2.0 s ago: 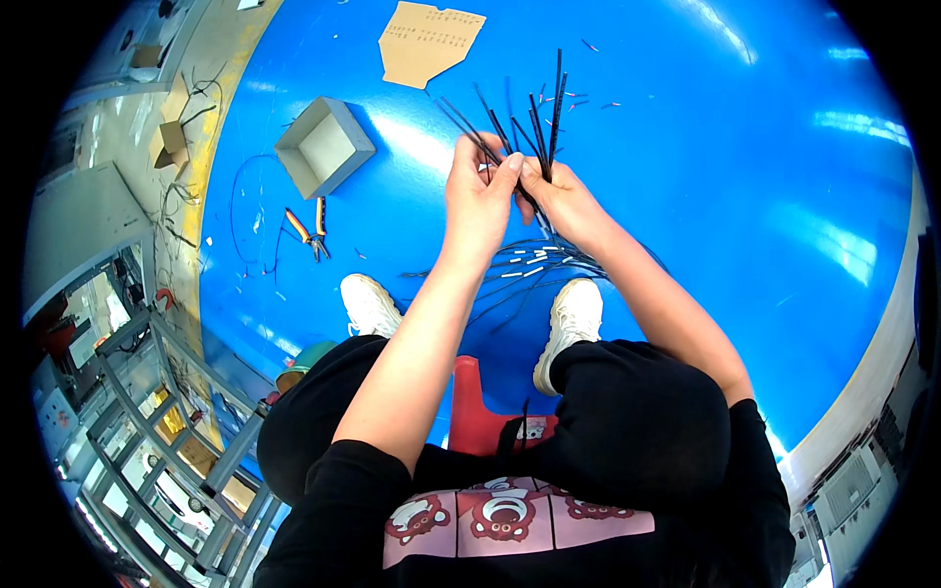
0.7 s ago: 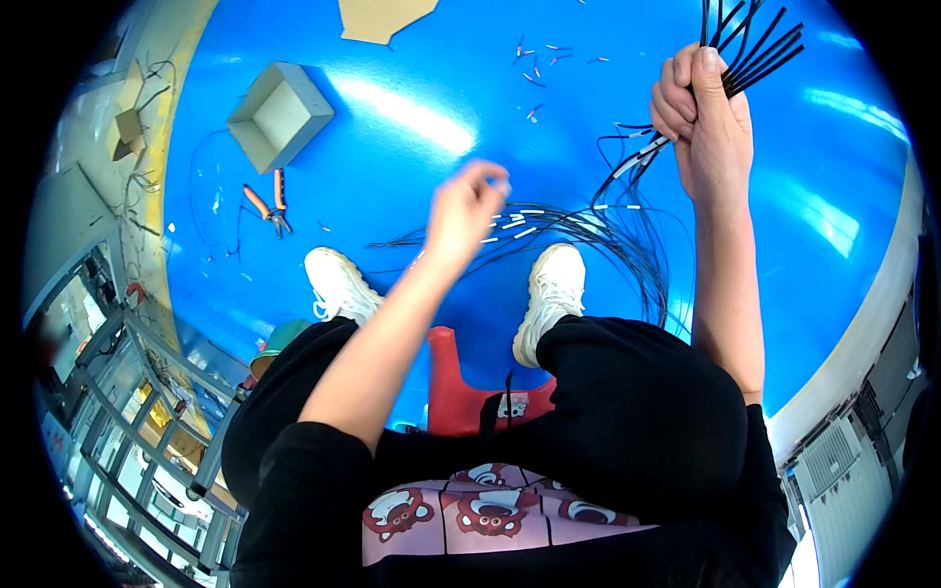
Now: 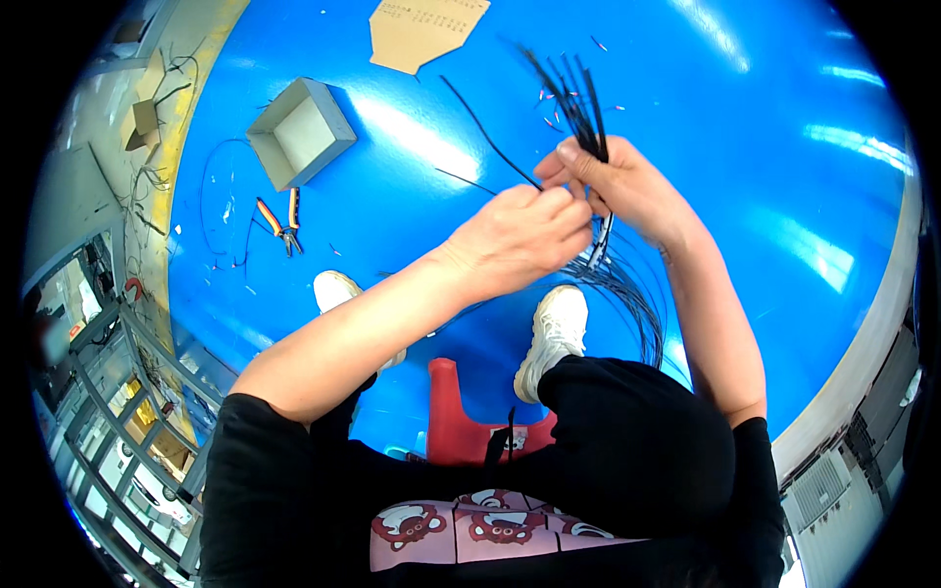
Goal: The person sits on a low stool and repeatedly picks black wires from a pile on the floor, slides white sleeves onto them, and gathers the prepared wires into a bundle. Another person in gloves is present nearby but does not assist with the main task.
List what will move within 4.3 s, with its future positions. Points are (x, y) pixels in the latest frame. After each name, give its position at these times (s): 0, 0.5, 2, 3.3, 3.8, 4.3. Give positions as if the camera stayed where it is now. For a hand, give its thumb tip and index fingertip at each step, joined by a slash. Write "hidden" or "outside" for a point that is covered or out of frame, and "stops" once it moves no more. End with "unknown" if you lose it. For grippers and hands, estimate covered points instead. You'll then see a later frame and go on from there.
bundle of black wires with white sleeves: (603, 213) (619, 192) (540, 219) (537, 219) (537, 216) (529, 217)
left hand: (557, 240)/(574, 230) (418, 195)/(416, 184) (432, 229)/(429, 223) (517, 217)/(519, 222) (529, 208)/(524, 222) (520, 158)/(511, 152)
right hand: (563, 149)/(546, 172) (614, 126)/(602, 158) (496, 186)/(488, 189) (507, 182)/(502, 203) (513, 169)/(495, 184) (509, 173)/(493, 185)

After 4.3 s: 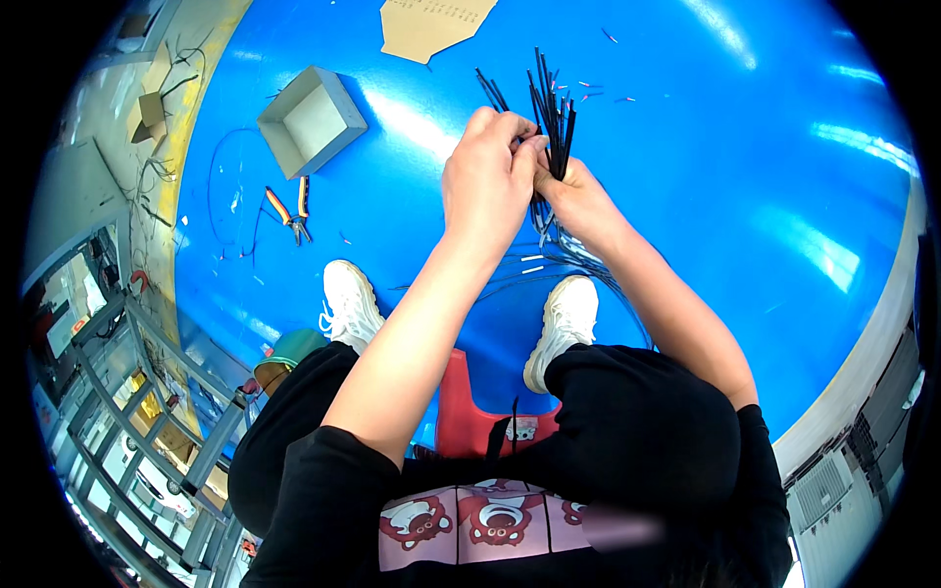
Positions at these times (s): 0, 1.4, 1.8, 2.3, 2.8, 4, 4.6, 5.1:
bundle of black wires with white sleeves: (544, 203) (569, 211) (569, 213) (549, 221) (535, 214) (535, 212) (536, 217) (551, 220)
pair of black wires with white sleeves: hidden (489, 259) (487, 258) (453, 234) (492, 194) (498, 202) (503, 183) hidden
left hand: (535, 144)/(527, 138) (431, 292)/(423, 273) (414, 299)/(412, 293) (403, 245)/(403, 241) (454, 175)/(457, 161) (491, 181)/(482, 186) (494, 135)/(493, 141) (407, 212)/(414, 236)
right hand: (524, 159)/(508, 171) (555, 152)/(548, 184) (556, 147)/(551, 180) (510, 179)/(501, 186) (494, 185)/(482, 210) (506, 169)/(506, 188) (503, 171)/(488, 193) (524, 163)/(517, 191)

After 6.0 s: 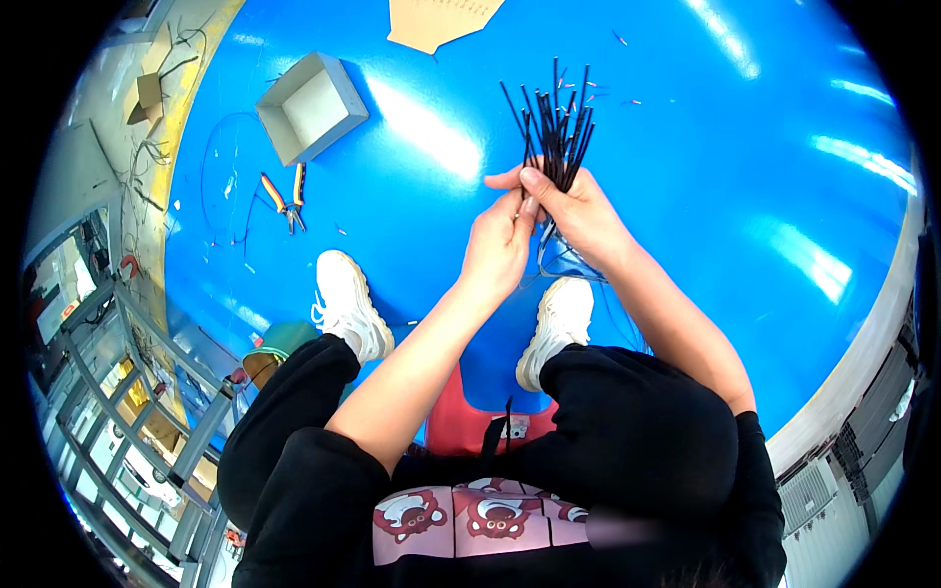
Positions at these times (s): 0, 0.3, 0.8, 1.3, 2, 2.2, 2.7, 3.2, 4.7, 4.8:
bundle of black wires with white sleeves: (553, 220) (584, 195) (627, 215) (626, 231) (810, 380) (812, 404) (790, 390) (795, 360) (556, 253) (554, 252)
black wire with white sleeves: (491, 290) (491, 290) (482, 286) (468, 266) (819, 579) hidden hidden hidden hidden hidden
left hand: (533, 197)/(535, 213) (504, 226)/(512, 226) (438, 304)/(443, 311) (479, 222)/(472, 232) (773, 327)/(781, 301) (795, 339)/(797, 323) (853, 386)/(853, 305) (870, 223)/(831, 259) (533, 177)/(544, 197) (525, 171)/(538, 191)
right hand: (525, 168)/(502, 182) (587, 122)/(566, 142) (665, 135)/(646, 160) (609, 156)/(583, 177) (872, 335)/(833, 330) (878, 366)/(846, 370) (818, 358)/(796, 368) (794, 351)/(772, 344) (514, 225)/(522, 227) (513, 220)/(521, 224)

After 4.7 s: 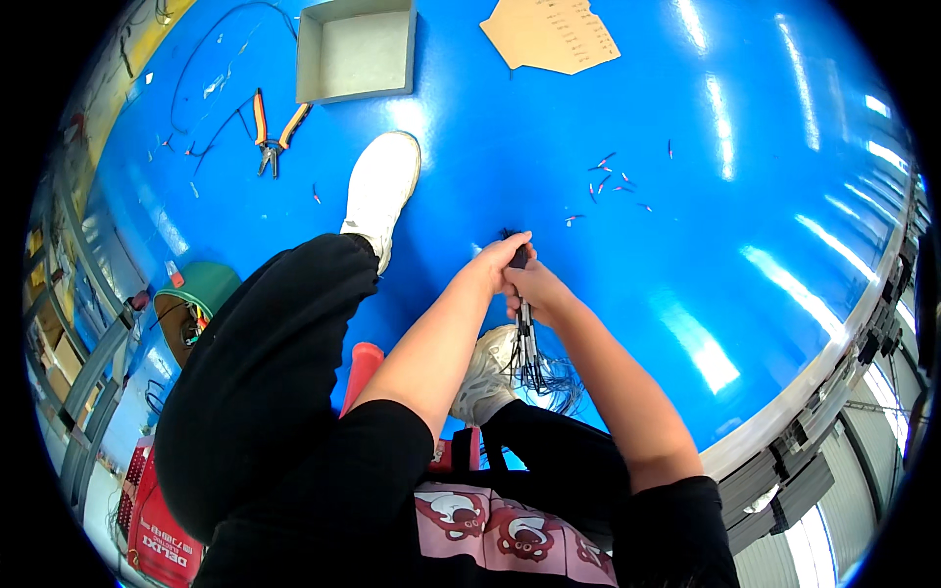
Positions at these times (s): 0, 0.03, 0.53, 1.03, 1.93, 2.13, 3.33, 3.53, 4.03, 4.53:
bundle of black wires with white sleeves: (523, 309) (524, 309) (611, 425) (619, 569) (690, 491) (682, 483) (661, 509) (659, 514) (653, 509) (656, 493)
black cable tie: hidden hidden hidden hidden hidden hidden (713, 434) (649, 468) (718, 450) (743, 481)
left hand: (531, 228)/(532, 250) (528, 221)/(530, 244) (774, 343)/(720, 330) (764, 580)/(740, 552) (796, 503)/(807, 482) (800, 473)/(805, 452) (713, 458)/(723, 414) (702, 480)/(719, 432) (710, 456)/(698, 449) (710, 521)/(722, 503)
right hand: (500, 271)/(505, 275) (502, 267)/(507, 273) (645, 412)/(623, 375) (654, 564)/(631, 547) (690, 464)/(688, 432) (683, 465)/(683, 436) (728, 493)/(723, 470) (718, 500)/(703, 481) (715, 498)/(711, 464) (728, 465)/(714, 452)

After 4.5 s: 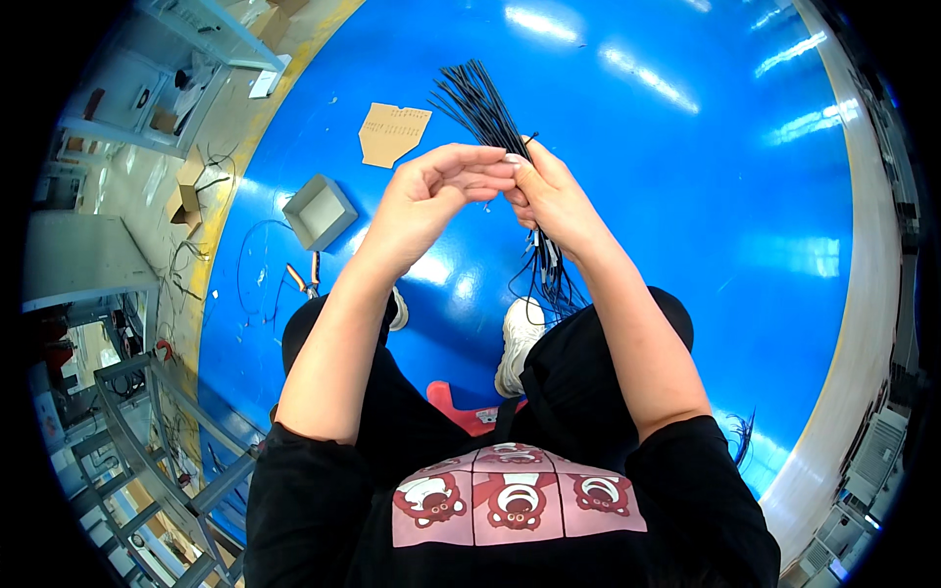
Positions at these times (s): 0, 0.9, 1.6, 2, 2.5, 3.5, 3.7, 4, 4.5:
bundle of black wires with white sleeves: (541, 232) (529, 235) (526, 237) (526, 236) (530, 241) (539, 228) (566, 217) (546, 226) (538, 232)
black cable tie: (526, 144) (509, 156) (501, 162) (502, 161) (497, 164) (496, 153) (497, 146) (527, 152) (488, 151)
left hand: (485, 171)/(500, 162) (501, 168)/(498, 173) (490, 170)/(486, 179) (490, 170)/(486, 179) (493, 170)/(492, 165) (482, 158)/(480, 157) (468, 151)/(469, 153) (509, 158)/(510, 159) (455, 126)/(458, 130)
right hand: (508, 156)/(503, 166) (497, 167)/(482, 138) (492, 171)/(479, 139) (492, 172)/(480, 139) (488, 178)/(481, 146) (511, 152)/(487, 150) (550, 137)/(513, 140) (508, 164)/(510, 157) (500, 156)/(511, 184)

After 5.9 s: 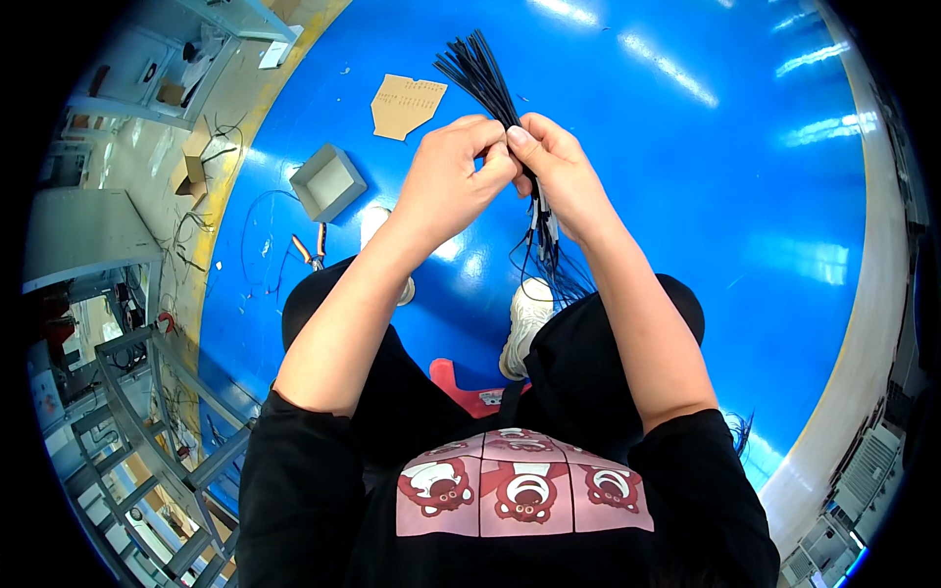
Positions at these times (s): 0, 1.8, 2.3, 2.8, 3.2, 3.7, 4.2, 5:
bundle of black wires with white sleeves: (540, 209) (819, 247) (741, 102) (615, 339) (632, 225) (594, 334) (563, 294) (553, 316)
right hand: (509, 131)/(506, 150) (851, 356)/(852, 351) (848, 299)/(874, 296) (545, 313)/(509, 309) (621, 172)/(603, 165) (624, 289)/(614, 280) (618, 277)/(604, 270) (489, 397)/(476, 387)

